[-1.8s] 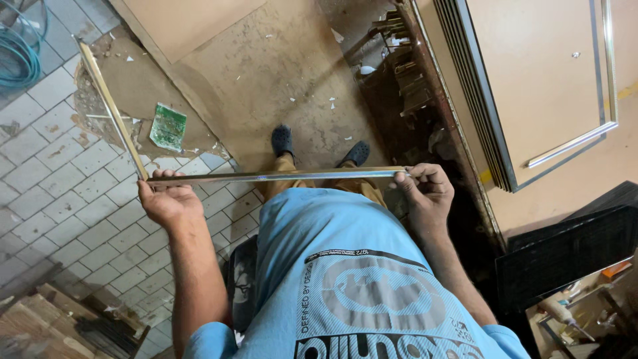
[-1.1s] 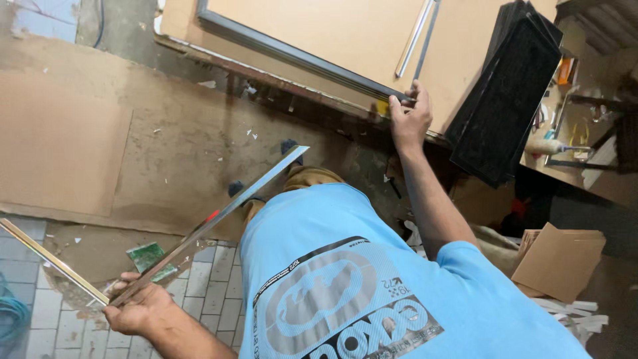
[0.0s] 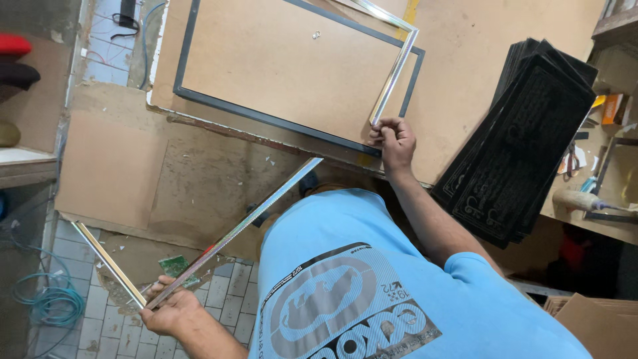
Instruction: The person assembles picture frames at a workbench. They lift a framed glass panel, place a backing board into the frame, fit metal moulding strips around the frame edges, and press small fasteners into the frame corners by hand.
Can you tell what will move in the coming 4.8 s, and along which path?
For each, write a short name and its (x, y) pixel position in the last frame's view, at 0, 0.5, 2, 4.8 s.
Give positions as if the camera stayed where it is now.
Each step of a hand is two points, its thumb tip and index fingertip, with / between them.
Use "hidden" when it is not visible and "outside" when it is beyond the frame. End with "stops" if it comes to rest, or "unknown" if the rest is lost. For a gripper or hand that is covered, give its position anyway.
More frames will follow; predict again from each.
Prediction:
L-shaped shiny moulding strip: (221, 243) (224, 243) (95, 244) (140, 199)
L-shaped shiny moulding strip: (413, 32) (403, 19) (26, 115) (77, 179)
left hand: (138, 311)/(144, 293) (139, 310)/(148, 292) (15, 290)/(22, 275) (72, 221)/(84, 212)
right hand: (385, 125)/(381, 121) (390, 79)/(381, 88) (160, 186)/(164, 196) (196, 101)/(200, 100)

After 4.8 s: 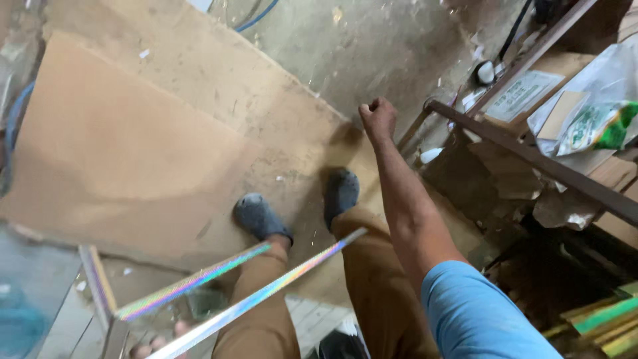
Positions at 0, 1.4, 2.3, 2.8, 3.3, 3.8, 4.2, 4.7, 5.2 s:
L-shaped shiny moulding strip: (234, 311) hidden outside outside outside outside outside outside outside
L-shaped shiny moulding strip: (122, 315) hidden hidden hidden outside outside outside outside hidden

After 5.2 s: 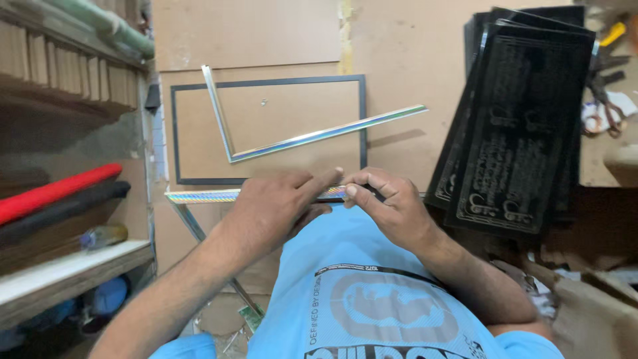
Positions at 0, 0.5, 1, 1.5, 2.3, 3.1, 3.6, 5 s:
L-shaped shiny moulding strip: (174, 197) (122, 269) (87, 283) (80, 289) (84, 294) (79, 295) (111, 291) (94, 216)
small metal corner fastener: hidden (291, 221) (241, 228) (217, 229) hidden hidden hidden hidden
left hand: (327, 212)/(338, 166) (270, 244)/(276, 208) (223, 251)/(222, 217) (193, 249)/(190, 225) (178, 243)/(180, 222) (163, 248)/(180, 234) (180, 252)/(206, 248) (258, 199)/(255, 219)
right hand: (353, 188)/(343, 184) (298, 223)/(294, 218) (250, 226)/(244, 227) (223, 227)/(217, 227) (228, 224)/(220, 218) (191, 233)/(175, 223) (183, 252)/(169, 243) (251, 216)/(248, 204)

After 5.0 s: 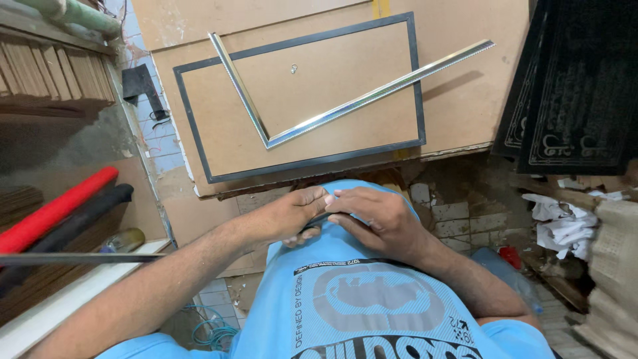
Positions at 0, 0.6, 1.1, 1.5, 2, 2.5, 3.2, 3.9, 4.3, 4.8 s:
L-shaped shiny moulding strip: (159, 258) (250, 281) (322, 306) (366, 314) (378, 302) (399, 255) (494, 100) (516, 83) (515, 82) (513, 78)
left hand: (329, 195)/(327, 216) (399, 222)/(390, 192) (491, 230)/(468, 207) (536, 238)/(515, 211) (568, 241)/(549, 215) (606, 226)/(593, 200) outside (600, 155)/(610, 143) (594, 155)/(603, 143) (496, 148)/(516, 115)
right hand: (338, 219)/(333, 206) (406, 207)/(396, 201) (492, 215)/(487, 203) (531, 219)/(532, 212) (553, 232)/(554, 213) (576, 220)/(580, 204) (636, 187)/outside (602, 156)/(611, 149) (600, 156)/(611, 149) (602, 153)/outside

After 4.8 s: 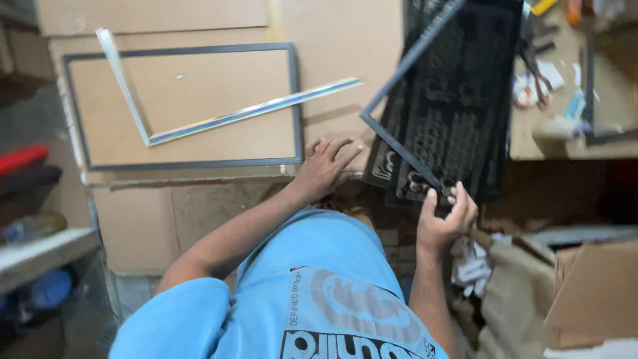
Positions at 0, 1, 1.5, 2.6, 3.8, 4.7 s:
left hand: (350, 175)/(360, 148) (72, 281)/(48, 284) (6, 267)/outside outside outside outside
right hand: (431, 192)/(457, 182) outside outside outside outside outside

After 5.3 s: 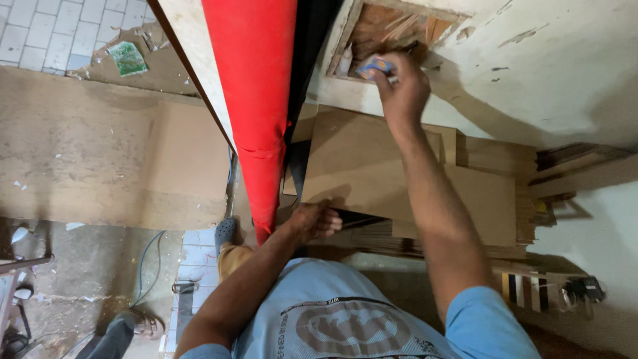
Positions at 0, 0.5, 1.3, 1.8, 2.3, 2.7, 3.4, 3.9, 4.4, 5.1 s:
brown backing board: (369, 166) (346, 163) hidden hidden hidden hidden hidden hidden hidden hidden
small blue glue box: (376, 68) (302, 207) outside outside outside outside outside outside outside outside
left hand: (330, 199)/(337, 214) (306, 223)/(295, 192) outside outside outside outside outside outside outside outside
right hand: (372, 70)/(386, 56) (303, 204)/(308, 191) outside outside outside outside outside outside outside outside

